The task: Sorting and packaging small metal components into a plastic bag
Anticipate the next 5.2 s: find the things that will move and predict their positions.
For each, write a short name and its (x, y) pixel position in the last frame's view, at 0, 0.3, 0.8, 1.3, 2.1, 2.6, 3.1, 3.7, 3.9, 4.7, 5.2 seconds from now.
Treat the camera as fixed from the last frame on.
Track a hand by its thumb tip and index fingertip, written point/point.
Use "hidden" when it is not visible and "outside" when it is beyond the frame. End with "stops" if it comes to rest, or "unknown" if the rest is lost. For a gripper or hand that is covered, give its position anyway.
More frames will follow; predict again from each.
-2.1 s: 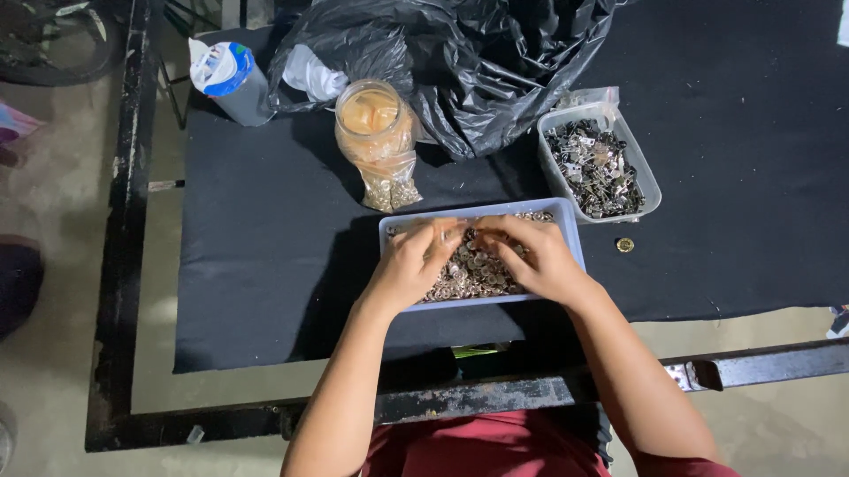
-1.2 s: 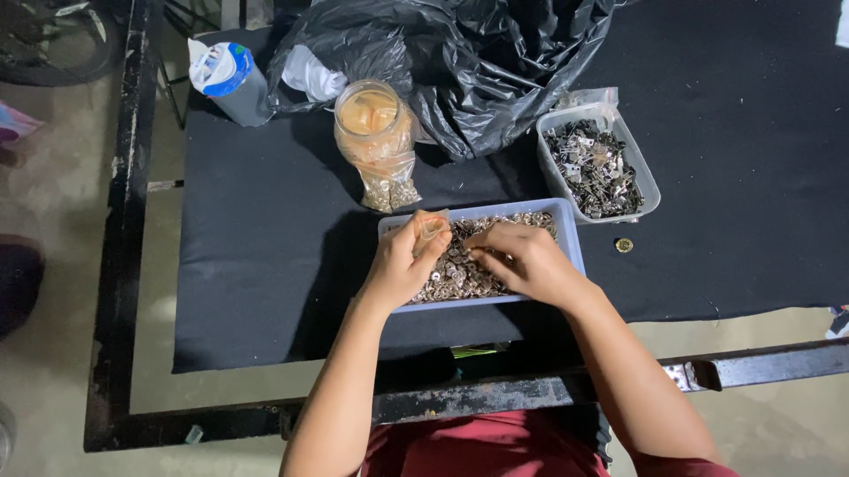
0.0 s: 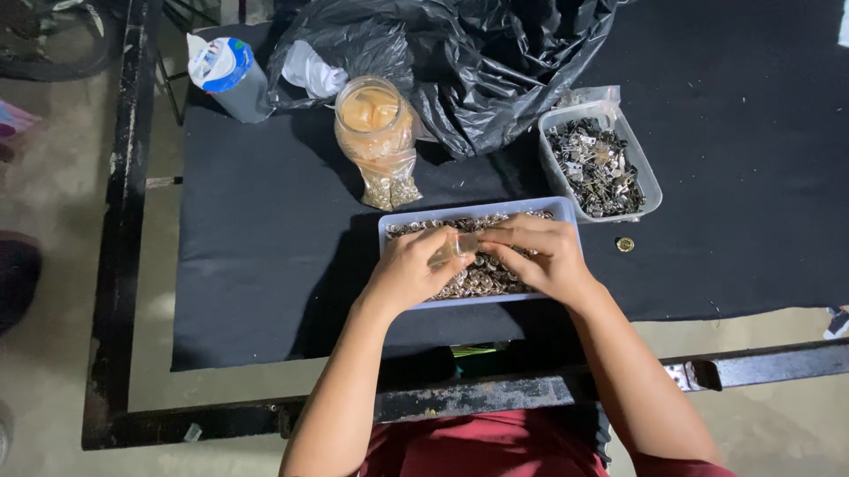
small clear plastic bag: (454, 248) (450, 256) (434, 235) (431, 234) (428, 229) (428, 228) (430, 229) (436, 231) (436, 232) (450, 248) (446, 247)
left hand: (466, 256)/(462, 242) (471, 265)/(466, 249) (439, 226)/(451, 214) (450, 240)/(451, 235) (449, 236)/(443, 227) (447, 236)/(442, 228) (449, 238)/(444, 231) (458, 240)/(451, 230) (458, 241)/(451, 229) (465, 259)/(463, 243) (469, 257)/(459, 238)
right hand: (483, 244)/(476, 242) (479, 252)/(478, 248) (464, 256)/(468, 236) (469, 267)/(465, 256) (467, 279)/(463, 250) (479, 241)/(470, 238) (498, 297)/(501, 263) (473, 250)/(471, 251) (479, 261)/(479, 248) (486, 245)/(484, 236) (481, 251)/(479, 231)

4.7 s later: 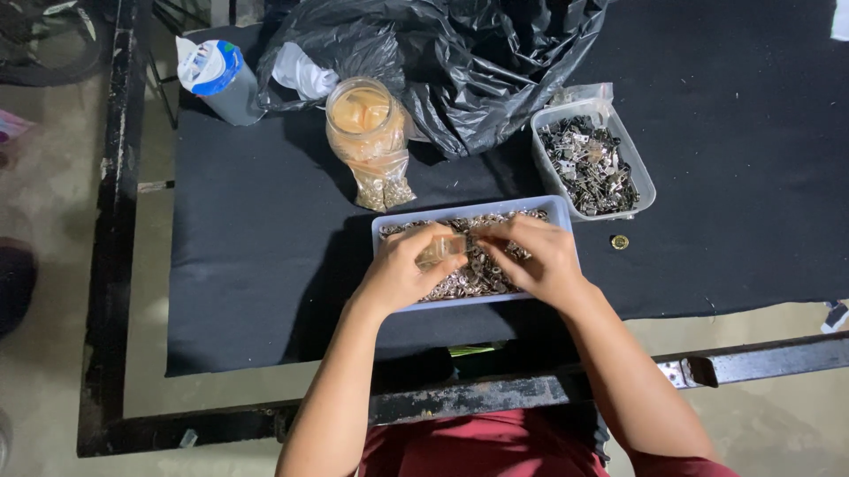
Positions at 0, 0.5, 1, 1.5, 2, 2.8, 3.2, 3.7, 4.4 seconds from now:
small clear plastic bag: (443, 249) (440, 248) (467, 244) (539, 225) (544, 224) (534, 232) (561, 219) (552, 223) (533, 232)
left hand: (459, 260)/(457, 243) (463, 258)/(453, 238) (468, 262)/(459, 216) (479, 268)/(481, 239) (545, 286)/(533, 268) (472, 257)/(483, 249) (493, 260)/(497, 252) (536, 269)/(526, 263) (483, 252)/(487, 245)
right hand: (479, 245)/(477, 237) (474, 251)/(473, 232) (467, 264)/(463, 219) (523, 250)/(540, 192) (528, 233)/(533, 195) (510, 254)/(516, 210) (534, 226)/(548, 194) (523, 230)/(535, 199) (505, 246)/(527, 200)

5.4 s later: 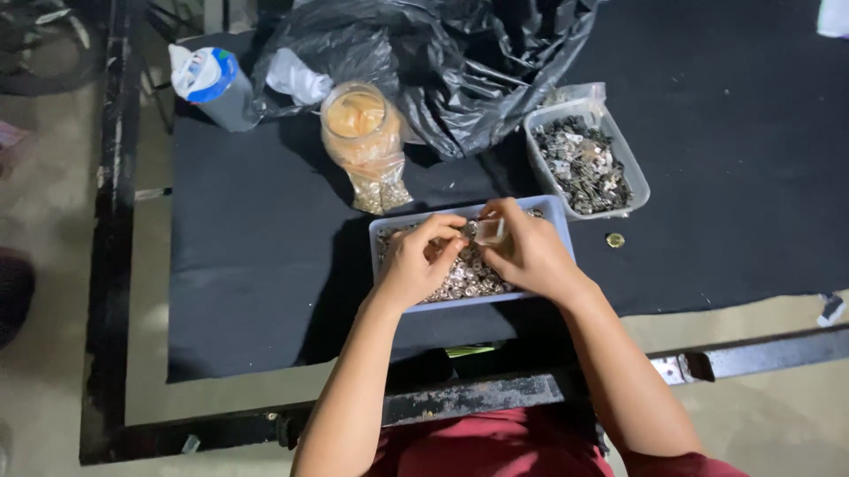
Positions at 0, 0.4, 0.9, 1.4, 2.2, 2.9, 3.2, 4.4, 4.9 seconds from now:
small clear plastic bag: (490, 232) (485, 230) (486, 230) (486, 232) (485, 233) (491, 228) (520, 203) (492, 243) (512, 215)
left hand: (461, 240)/(466, 230) (462, 238)/(467, 236) (460, 238)/(467, 234) (459, 239)/(467, 236) (461, 242)/(467, 239) (455, 235)/(465, 231) (456, 251)/(474, 211) (466, 245)/(474, 234) (466, 247)/(471, 238)
right hand: (479, 257)/(483, 214) (478, 249)/(476, 217) (471, 243)/(476, 224) (471, 246)/(467, 219) (475, 251)/(470, 225) (476, 253)/(485, 209) (505, 211)/(507, 191) (485, 257)/(484, 235) (498, 229)/(500, 213)

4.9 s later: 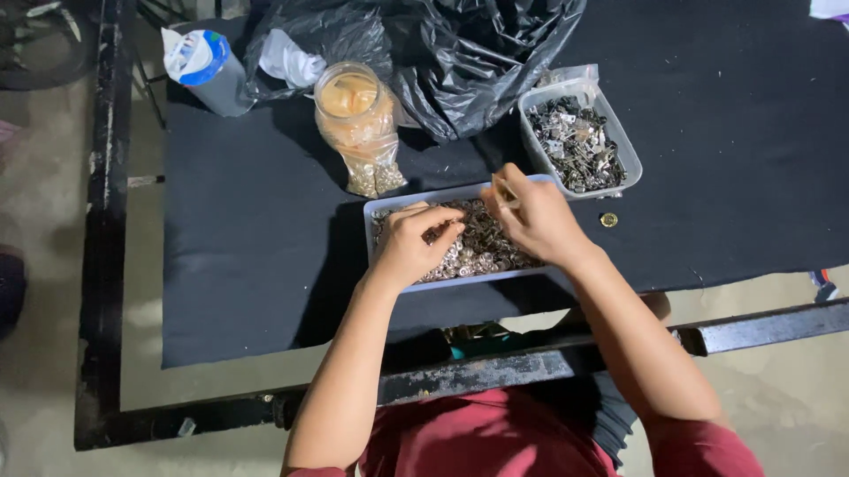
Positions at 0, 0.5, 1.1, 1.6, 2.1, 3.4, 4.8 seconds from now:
small clear plastic bag: (505, 193) (494, 223) (496, 221) (489, 209) (476, 227) (570, 195) (545, 200)
left hand: (460, 224)/(465, 216) (456, 224)/(465, 217) (459, 233)/(465, 215) (468, 223)/(473, 222) (464, 228)/(466, 223) (499, 237)/(506, 226) (526, 265)/(520, 238)
right hand: (492, 207)/(494, 192) (470, 229)/(472, 221) (468, 225)/(479, 221) (477, 234)/(481, 189) (475, 248)/(483, 226) (550, 188)/(538, 202) (528, 195)/(526, 199)

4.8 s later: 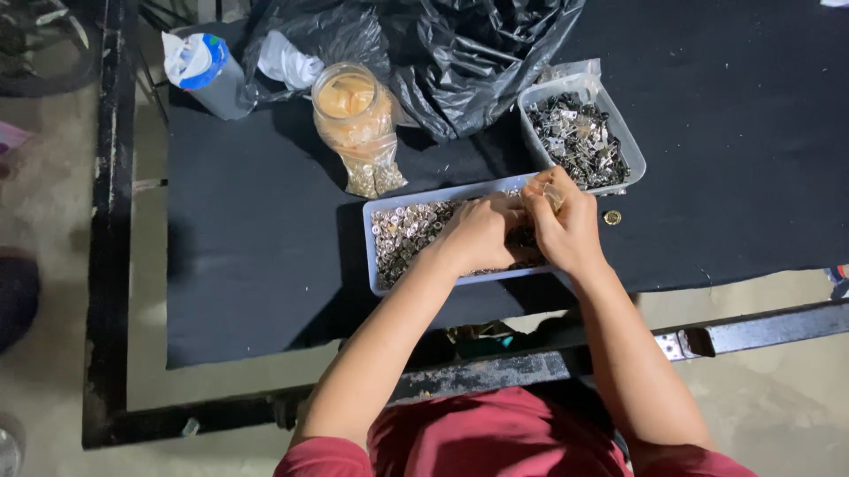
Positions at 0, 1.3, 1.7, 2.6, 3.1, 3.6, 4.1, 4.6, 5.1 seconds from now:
small clear plastic bag: (548, 195) (538, 201) (485, 198) (494, 203) (501, 197) (486, 207) (478, 226) (491, 221) (534, 204)
left hand: (528, 262)/(522, 234) (518, 249)/(520, 234) (467, 234)/(477, 224) (453, 212)/(469, 196) (474, 233)/(474, 219) (466, 231)/(475, 221) (462, 221)/(465, 198) (457, 214)/(467, 211) (478, 247)/(481, 231)
right hand: (530, 190)/(528, 194) (515, 221)/(532, 184) (488, 216)/(483, 196) (488, 222)/(494, 207) (492, 216)/(493, 195) (484, 228)/(489, 209) (471, 254)/(468, 217) (486, 235)/(494, 224) (506, 204)/(522, 206)

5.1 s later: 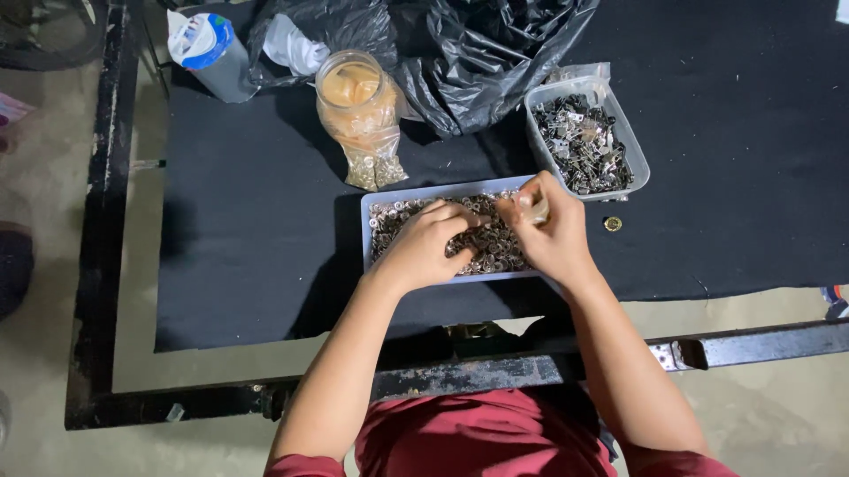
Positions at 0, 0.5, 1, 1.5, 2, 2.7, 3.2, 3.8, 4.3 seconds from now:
small clear plastic bag: (532, 207) (482, 237) (540, 211) (534, 211) (535, 213) (488, 224) (489, 223) (491, 227) (481, 216)
left hand: (474, 248)/(478, 231) (464, 219)/(471, 215) (508, 263)/(497, 253) (515, 257)/(504, 244) (476, 235)/(479, 232) (461, 222)/(471, 216) (458, 222)/(471, 219) (460, 223)/(472, 217) (455, 207)/(463, 204)
right hand: (504, 205)/(520, 208) (485, 258)/(488, 234) (514, 196)/(519, 199) (511, 207)/(516, 202) (533, 230)/(531, 204) (492, 242)/(491, 214) (491, 239)/(497, 215) (477, 244)/(492, 208) (475, 237)/(497, 215)

